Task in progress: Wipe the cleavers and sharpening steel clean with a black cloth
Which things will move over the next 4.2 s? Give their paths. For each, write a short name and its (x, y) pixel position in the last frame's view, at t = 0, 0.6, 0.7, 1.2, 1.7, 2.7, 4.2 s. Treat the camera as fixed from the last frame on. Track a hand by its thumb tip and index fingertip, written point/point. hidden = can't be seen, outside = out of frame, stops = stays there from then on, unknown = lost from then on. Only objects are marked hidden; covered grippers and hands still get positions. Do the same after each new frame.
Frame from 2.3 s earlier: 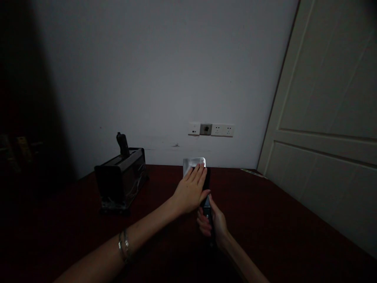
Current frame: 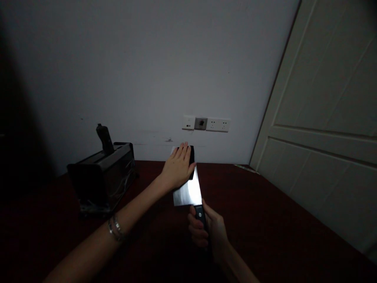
steel cleaver with black handle: (192, 195) (199, 200) (192, 197) (192, 199) (198, 203) (191, 204) (191, 201)
black cloth with white backing: (188, 160) (197, 174) (190, 164) (190, 167) (192, 177) (185, 176) (182, 172)
left hand: (198, 168)/(194, 150) (202, 180)/(199, 160) (200, 174)/(196, 156) (199, 174)/(195, 158) (199, 183)/(196, 165) (193, 190)/(193, 170) (188, 181)/(187, 164)
right hand: (200, 201)/(195, 213) (201, 202)/(196, 216) (201, 203)/(196, 217) (200, 204)/(196, 217) (200, 204)/(197, 217) (198, 207)/(196, 221) (200, 208)/(198, 222)

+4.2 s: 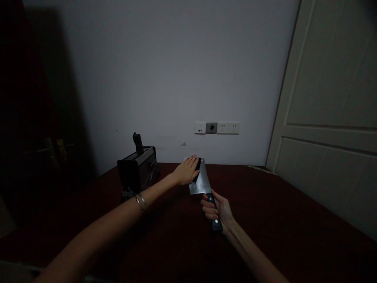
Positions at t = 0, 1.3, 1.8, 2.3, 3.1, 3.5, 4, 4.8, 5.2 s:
steel cleaver with black handle: (203, 186) (207, 190) (209, 190) (203, 191) (203, 188) (210, 192) (209, 190) (209, 187) (203, 185)
black cloth with white backing: (196, 166) (205, 174) (205, 173) (201, 170) (202, 166) (208, 174) (207, 171) (201, 174) (196, 166)
left hand: (200, 173)/(199, 160) (212, 183)/(209, 167) (211, 184)/(208, 167) (208, 179)/(204, 163) (208, 172)/(205, 158) (214, 182)/(212, 165) (212, 178)/(209, 162) (205, 182)/(205, 165) (202, 174)/(200, 159)

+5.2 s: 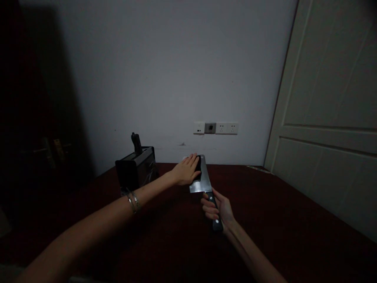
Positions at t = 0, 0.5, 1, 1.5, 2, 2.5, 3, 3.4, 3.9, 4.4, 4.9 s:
steel cleaver with black handle: (203, 185) (197, 187) (204, 191) (203, 190) (209, 186) (209, 184) (200, 185) (208, 193) (209, 194) (208, 194) (198, 186)
black cloth with white backing: (196, 166) (195, 157) (202, 169) (203, 166) (200, 172) (198, 173) (192, 160) (205, 172) (205, 172) (206, 169) (200, 154)
left hand: (201, 174)/(199, 159) (199, 169)/(198, 155) (206, 181)/(205, 164) (207, 176)/(206, 161) (205, 181)/(205, 164) (203, 181)/(204, 165) (196, 166)/(195, 153) (208, 183)/(209, 166) (210, 186)/(210, 167) (210, 179)/(209, 162) (204, 161)/(201, 148)

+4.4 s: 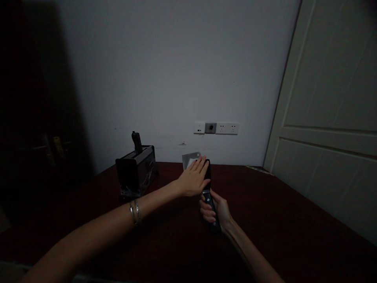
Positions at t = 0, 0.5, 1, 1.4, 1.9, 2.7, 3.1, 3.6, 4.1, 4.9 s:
steel cleaver with black handle: (206, 193) (197, 185) (200, 182) (207, 183) (211, 185) (208, 176) (205, 174) (200, 172) (196, 174) (195, 175)
black cloth with white backing: (204, 171) (199, 155) (189, 157) (197, 175) (201, 175) (184, 192) (177, 210) stops
left hand: (209, 179)/(208, 161) (203, 161)/(201, 148) (193, 164)/(192, 150) (203, 187)/(205, 169) (209, 186)/(211, 168) (186, 193)/(189, 187) (187, 181)/(192, 189) (187, 180)/(193, 195) (190, 180)/(199, 195) (190, 180)/(193, 197)
right hand: (207, 189)/(206, 201) (206, 189)/(204, 201) (209, 187)/(207, 199) (211, 186)/(209, 196) (212, 186)/(210, 196) (215, 181)/(212, 190) (211, 177)/(207, 188) (205, 177)/(200, 185) (196, 180)/(192, 185) (202, 176)/(192, 188)

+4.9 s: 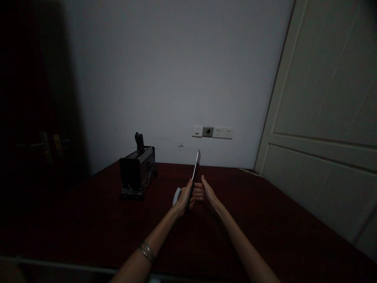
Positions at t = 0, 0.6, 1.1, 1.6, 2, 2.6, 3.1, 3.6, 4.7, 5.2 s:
steel cleaver with black handle: (195, 175) (187, 172) (185, 170) (187, 170) (185, 174) (185, 176) (186, 177) (186, 175) (189, 162) (189, 162)
black cloth with white backing: (178, 197) (187, 196) (194, 195) (207, 149) (188, 161) (184, 158) (186, 165) (186, 166) (191, 172) (192, 174)
left hand: (191, 179)/(194, 195) (181, 176)/(184, 189) (178, 175)/(180, 189) (181, 176)/(181, 191) (181, 178)/(181, 192) (181, 178)/(182, 195) (184, 178)/(184, 196) (183, 178)/(183, 196) (180, 177)/(181, 195) (180, 177)/(180, 194)

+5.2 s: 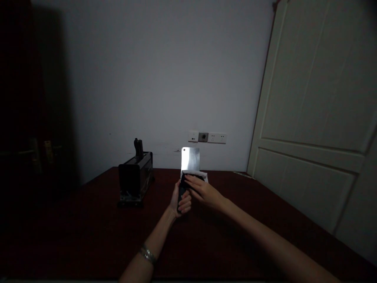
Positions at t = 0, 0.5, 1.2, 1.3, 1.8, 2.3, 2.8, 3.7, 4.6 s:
steel cleaver with black handle: (189, 167) (190, 177) (192, 164) (192, 164) (195, 165) (189, 179) (192, 179) (186, 177) (194, 179)
black cloth with white backing: (193, 178) (197, 162) (190, 174) (190, 174) (189, 175) (189, 162) (192, 157) (196, 166) (200, 162)
right hand: (192, 188)/(184, 178) (196, 170)/(190, 161) (189, 184)/(181, 174) (189, 185)/(181, 175) (188, 183)/(180, 174) (188, 170)/(181, 162) (190, 165)/(184, 156) (194, 176)/(188, 166) (197, 171)/(190, 163)

